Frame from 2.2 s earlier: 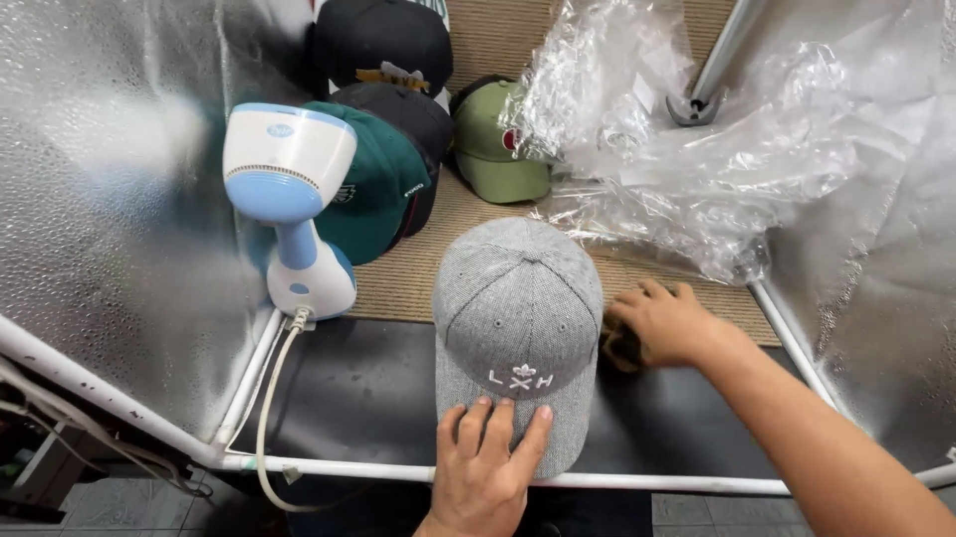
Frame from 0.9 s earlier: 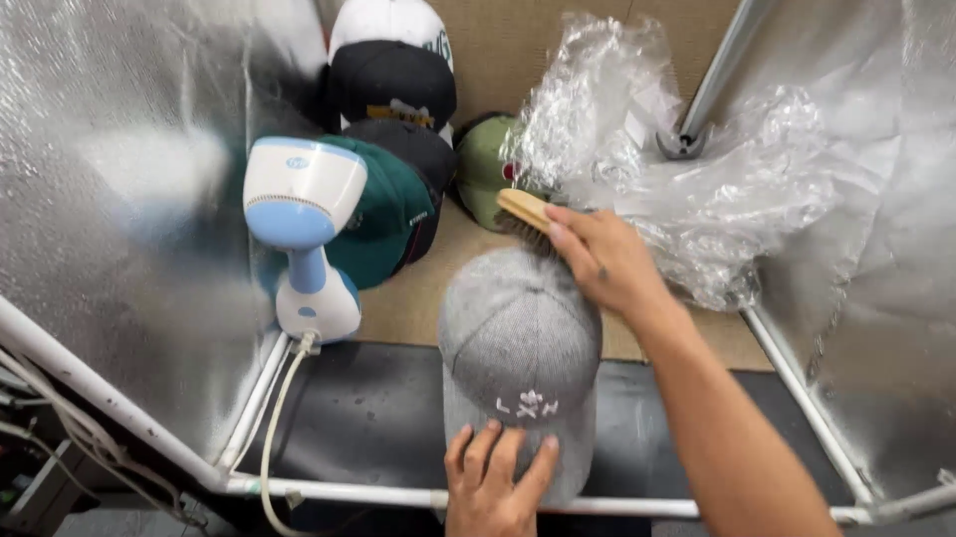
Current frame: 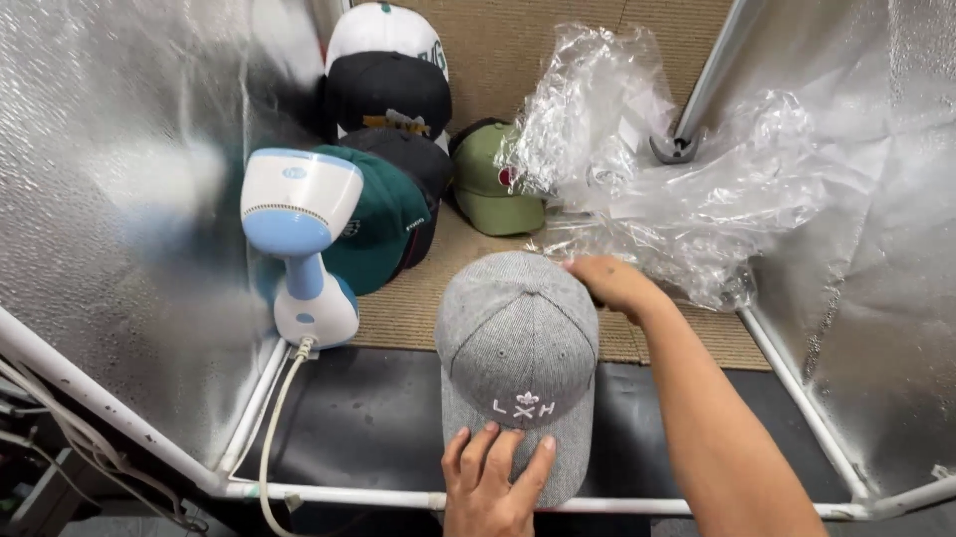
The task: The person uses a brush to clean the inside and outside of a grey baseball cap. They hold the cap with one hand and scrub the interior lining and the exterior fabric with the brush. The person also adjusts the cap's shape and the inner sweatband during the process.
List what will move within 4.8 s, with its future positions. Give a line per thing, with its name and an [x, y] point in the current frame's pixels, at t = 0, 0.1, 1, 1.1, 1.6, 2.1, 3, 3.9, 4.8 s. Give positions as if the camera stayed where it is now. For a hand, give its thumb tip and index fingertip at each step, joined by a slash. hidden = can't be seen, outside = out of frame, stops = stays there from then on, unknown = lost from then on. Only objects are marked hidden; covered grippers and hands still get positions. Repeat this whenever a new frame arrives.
wooden bristle brush: [572, 235] [578, 237] [624, 308] [608, 322] [641, 293] [525, 432] [581, 309] [538, 262] [600, 290]
left hand: [528, 467]/[549, 443] [530, 472]/[553, 445] [519, 463]/[551, 444] [518, 464]/[552, 442] [514, 470]/[549, 448] [504, 481]/[530, 452] [488, 476]/[518, 458] [491, 474]/[521, 458] [510, 471]/[522, 458]
right hand: [565, 258]/[574, 291] [607, 237]/[594, 229] [649, 320]/[648, 282] [627, 334]/[628, 301] [656, 340]/[666, 295] [559, 458]/[547, 440] [594, 358]/[605, 328] [566, 279]/[558, 260] [617, 331]/[624, 305]

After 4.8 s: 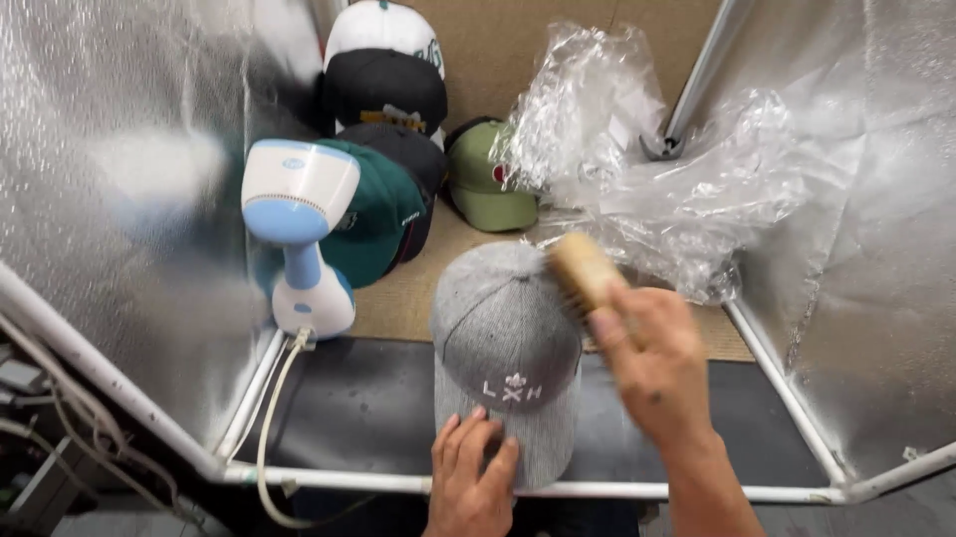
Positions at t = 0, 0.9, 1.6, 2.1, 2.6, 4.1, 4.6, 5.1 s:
wooden bristle brush: [589, 280] [601, 306] [546, 278] [441, 244] [413, 299] [422, 308] [422, 314] [450, 249]
left hand: [501, 456]/[513, 444] [504, 465]/[517, 442] [532, 290]/[540, 252] [435, 242]/[425, 239] [395, 296]/[398, 282] [413, 312]/[416, 328] [413, 321]/[411, 333] [449, 243]/[437, 258]
right hand: [604, 319]/[611, 295] [624, 326]/[624, 298] [524, 300]/[536, 265] [539, 309]/[544, 272] [543, 303]/[546, 271] [544, 305]/[547, 272] stops

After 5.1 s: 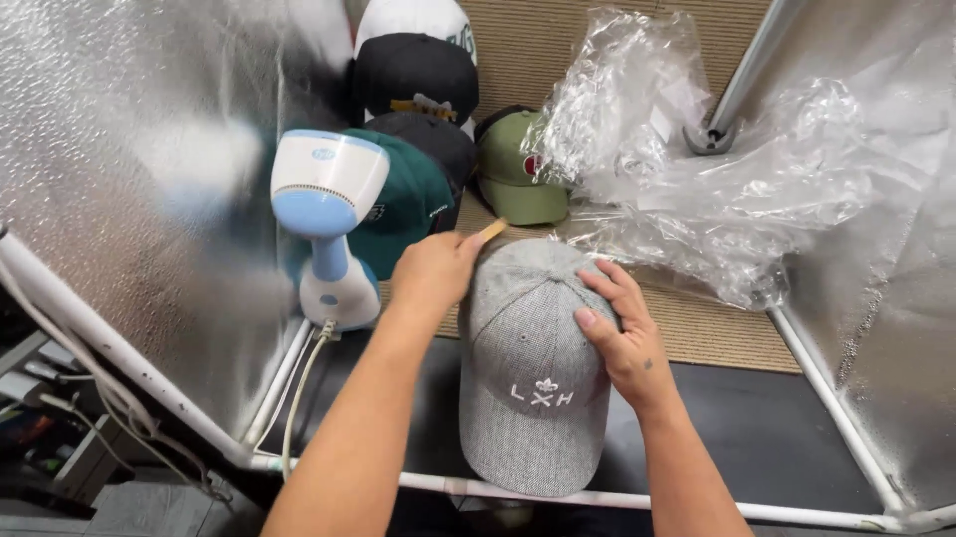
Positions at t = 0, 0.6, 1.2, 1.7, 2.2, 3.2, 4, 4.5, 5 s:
wooden bristle brush: [481, 242] [458, 260] [478, 241] [578, 213] [568, 237] hidden [637, 307] [461, 417] [680, 406]
left hand: [481, 236]/[467, 250] [456, 254]/[443, 268] [478, 232]/[459, 243] [480, 384]/[422, 333] [489, 423]/[468, 401] [484, 430]/[476, 417] [484, 435]/[487, 425] [497, 436]/[492, 404] [481, 437]/[490, 429]
right hand: [578, 312]/[582, 272] [578, 310]/[581, 271] [583, 297]/[605, 268] [606, 221]/[598, 209] [561, 234]/[562, 259] [598, 273]/[609, 276] [660, 315]/[650, 294] [467, 453]/[463, 422] [685, 441]/[700, 399]

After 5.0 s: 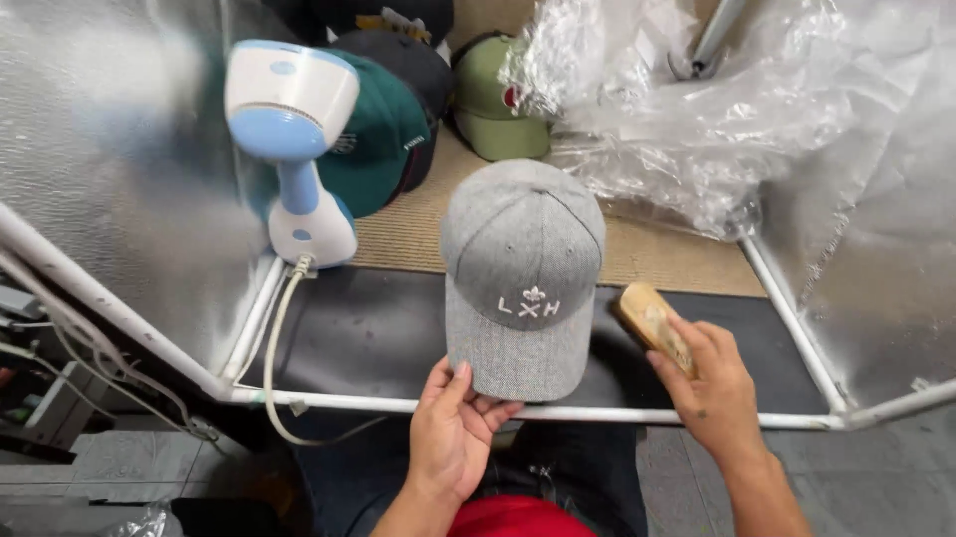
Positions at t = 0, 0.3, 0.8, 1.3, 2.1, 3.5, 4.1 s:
wooden bristle brush: [654, 328] [556, 363] [572, 358] [634, 259] [634, 231] [478, 382] [573, 285]
left hand: [463, 366]/[472, 359] [469, 365]/[474, 351] [466, 365]/[474, 357] [464, 362]/[473, 356] [464, 365]/[475, 357] [484, 389]/[490, 364] [482, 378]/[472, 359]
right hand: [658, 360]/[673, 320] [573, 390]/[572, 349] [582, 394]/[588, 342] [626, 290]/[667, 246] [625, 264]/[668, 225] [505, 422]/[486, 371] [582, 319]/[595, 263]

